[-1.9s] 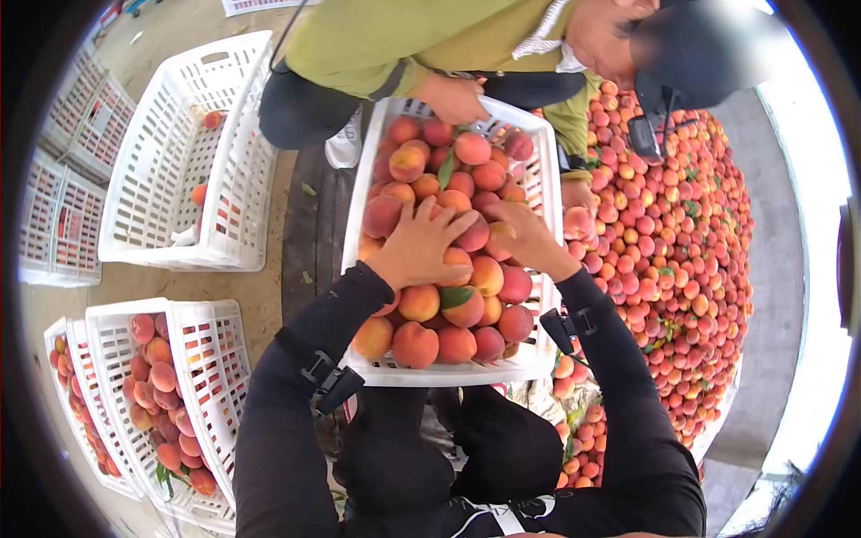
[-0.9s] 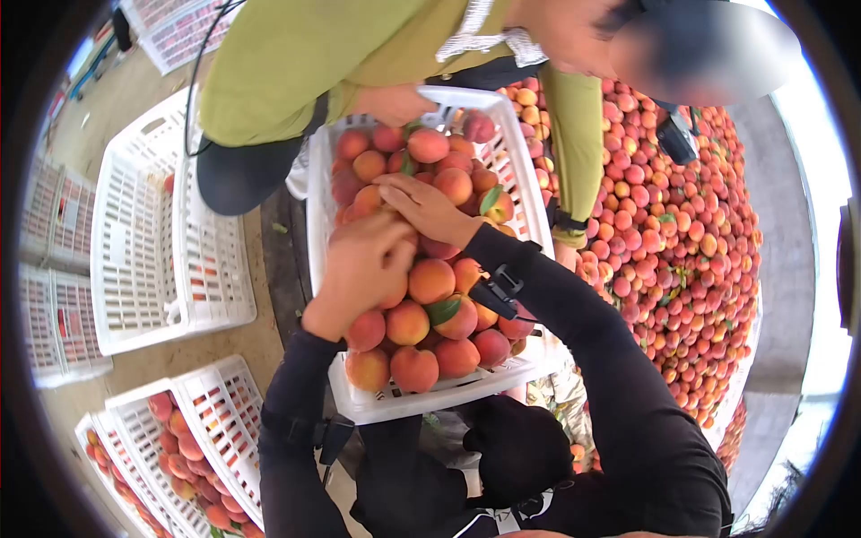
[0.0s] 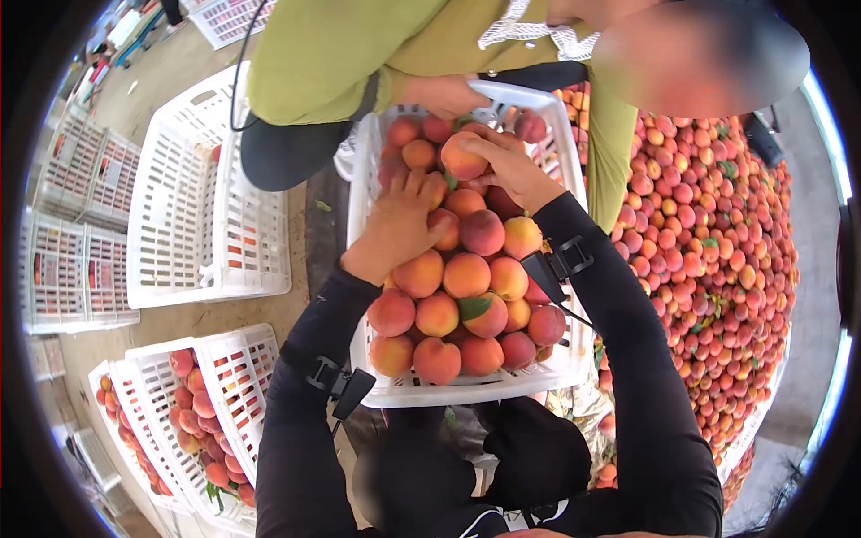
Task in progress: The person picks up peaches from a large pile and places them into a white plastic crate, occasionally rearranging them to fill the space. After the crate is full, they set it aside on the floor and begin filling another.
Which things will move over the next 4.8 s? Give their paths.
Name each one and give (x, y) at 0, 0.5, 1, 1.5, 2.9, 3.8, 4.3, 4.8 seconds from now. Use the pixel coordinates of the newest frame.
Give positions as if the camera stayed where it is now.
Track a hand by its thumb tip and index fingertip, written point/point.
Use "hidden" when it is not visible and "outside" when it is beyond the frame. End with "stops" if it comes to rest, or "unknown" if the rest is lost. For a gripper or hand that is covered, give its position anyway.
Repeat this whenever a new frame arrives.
pink-orange peach: (464, 156) (397, 150) (421, 153) (450, 162) (450, 162) hidden hidden hidden
coral-red peach: hidden (477, 139) (477, 139) (477, 139) (477, 139) (477, 139) (431, 151) (413, 154)
left hand: (441, 218)/(435, 178) (441, 213)/(436, 172) (403, 171)/(417, 131) (430, 201)/(409, 169) (437, 199)/(423, 167) (433, 204)/(422, 168) (423, 206)/(421, 168) (406, 201)/(419, 172)
right hand: (461, 141)/(457, 134) (381, 132)/(379, 142) (395, 165)/(396, 155) (539, 184)/(535, 167) (464, 182)/(461, 160) (475, 180)/(481, 161) (437, 136)/(440, 127) (423, 146)/(422, 135)

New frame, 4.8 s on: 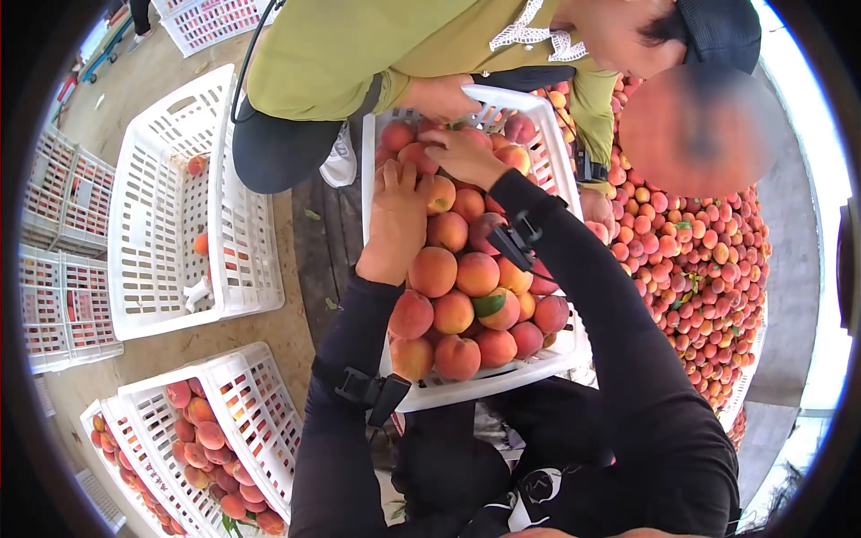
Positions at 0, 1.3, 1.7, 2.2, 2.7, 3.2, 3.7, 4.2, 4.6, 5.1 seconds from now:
red-orange peach: hidden hidden (511, 147) (505, 159) (406, 131) (394, 137) stops
red and yellow peach: hidden (496, 161) (463, 169) stops
large blushed yellow peach: hidden hidden hidden hidden hidden (585, 146) (585, 146) (523, 143) (525, 128) (520, 132)
pink peach: hidden hidden hidden hidden hidden hidden hidden (481, 142) (478, 134) (456, 119)
left hand: (413, 205)/(426, 175) (413, 206)/(429, 172) (412, 203)/(428, 170) (410, 200)/(427, 172) (411, 206)/(428, 167) (421, 202)/(427, 168) (375, 162)/(386, 142) (468, 144)/(479, 130) (484, 148)/(476, 118) (467, 128)/(459, 101)
right hand: (427, 149)/(422, 138) (485, 178)/(502, 139) (466, 180)/(474, 147) (503, 176)/(507, 142) (400, 152)/(407, 108) (386, 151)/(397, 119) (524, 135)/(509, 127) (507, 161)/(517, 127) (508, 142)/(523, 115) (505, 146)/(519, 118)

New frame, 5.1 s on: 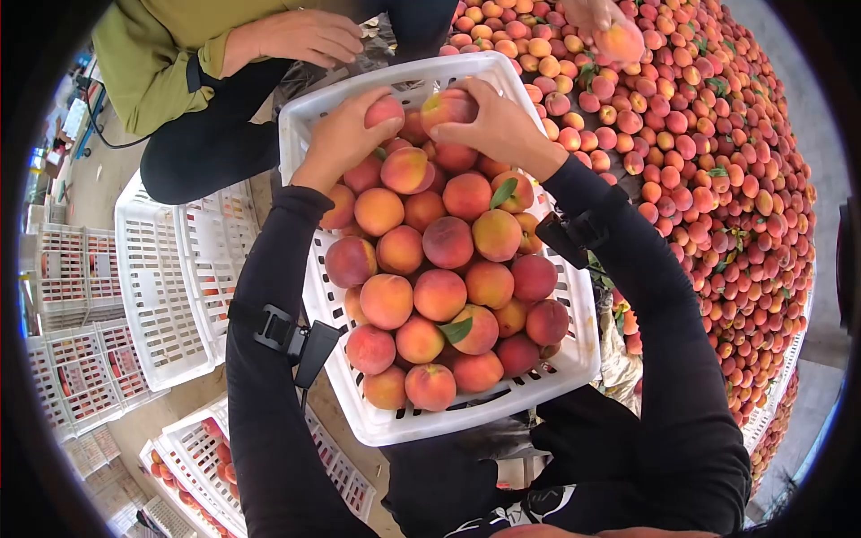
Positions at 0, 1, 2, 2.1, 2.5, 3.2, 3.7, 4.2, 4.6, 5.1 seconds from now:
large blushed yellow peach: (448, 112) (422, 116) (488, 128) (487, 134) (456, 149) (444, 153) (446, 158) (619, 220) (604, 243) outside
pink peach with leaves: hidden (449, 155) (454, 155) (461, 155) (420, 111) (409, 119) (396, 122) (455, 153) (458, 158) (407, 172)
left hand: (396, 122)/(383, 91) (403, 165)/(394, 123) (448, 163)/(458, 125) (459, 170)/(479, 127) (416, 109)/(410, 87) (410, 121)/(392, 96) (398, 124)/(377, 103) (450, 174)/(462, 138) (443, 177)/(457, 142) (463, 490)/(512, 438)
right hand: (439, 133)/(459, 88) (439, 143)/(438, 116) (500, 129)/(488, 106) (495, 143)/(479, 126) (470, 150)/(446, 141) (457, 151)/(435, 136) (471, 157)/(433, 134) (594, 246)/(639, 192) (582, 273)/(613, 214) (516, 499)/(511, 511)

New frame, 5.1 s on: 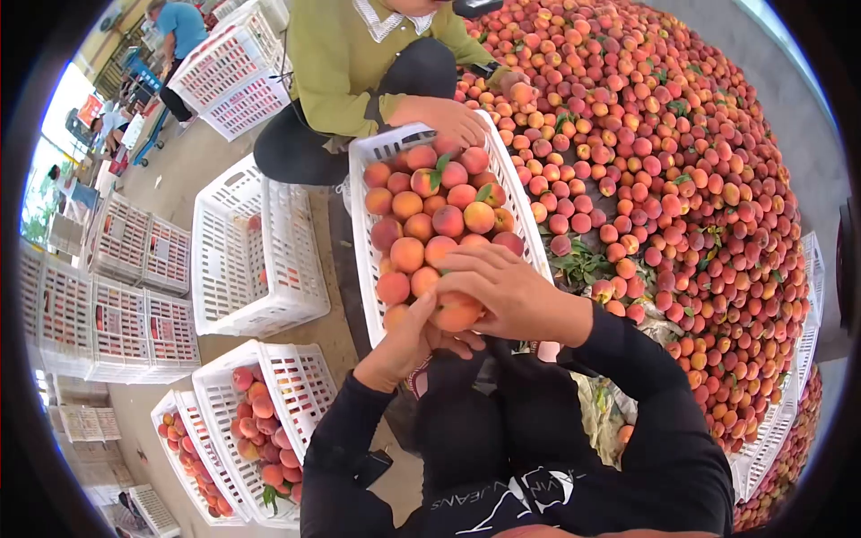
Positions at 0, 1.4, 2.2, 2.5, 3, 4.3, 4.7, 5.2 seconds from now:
left hand: (431, 294)/(470, 293) (198, 480)/(192, 468) (435, 294)/(437, 274) (475, 279)/(486, 257) (485, 278)/(491, 266) (458, 237)/(444, 207) (454, 234)/(446, 208) (454, 234)/(449, 201)
right hand: (468, 318)/(449, 270) (607, 379)/(611, 360) (526, 265)/(523, 248) (517, 264)/(512, 247) (545, 266)/(544, 253) (473, 227)/(468, 209) (477, 225)/(469, 207) (461, 201)/(457, 188)

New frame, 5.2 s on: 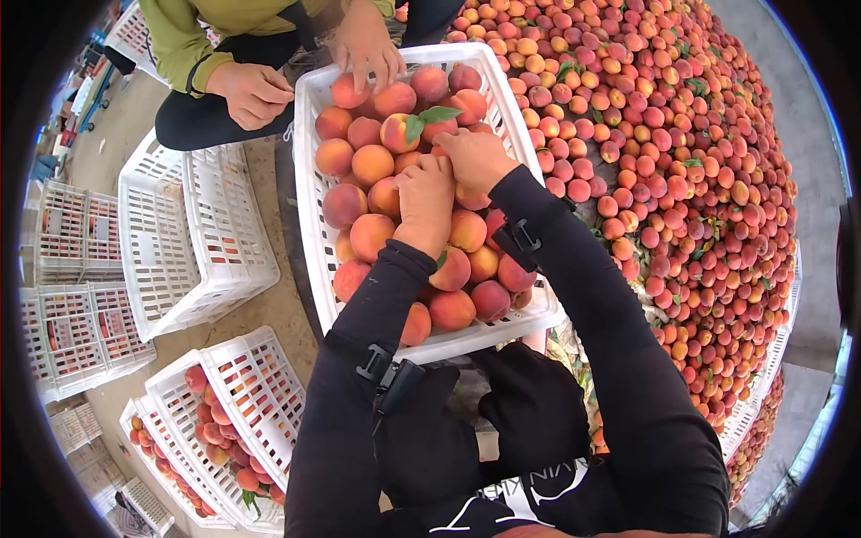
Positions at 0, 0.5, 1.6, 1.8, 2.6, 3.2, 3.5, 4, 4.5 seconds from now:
left hand: (435, 204)/(432, 162) (441, 202)/(432, 159) (341, 211)/(335, 185) stops
right hand: (449, 163)/(443, 144) (451, 168)/(445, 141) (404, 156)/(404, 125) (388, 140)/(389, 109) (393, 143)/(392, 119) (382, 119)/(378, 88) (417, 117)/(407, 108) (430, 108)/(428, 104) (406, 126)/(406, 102)

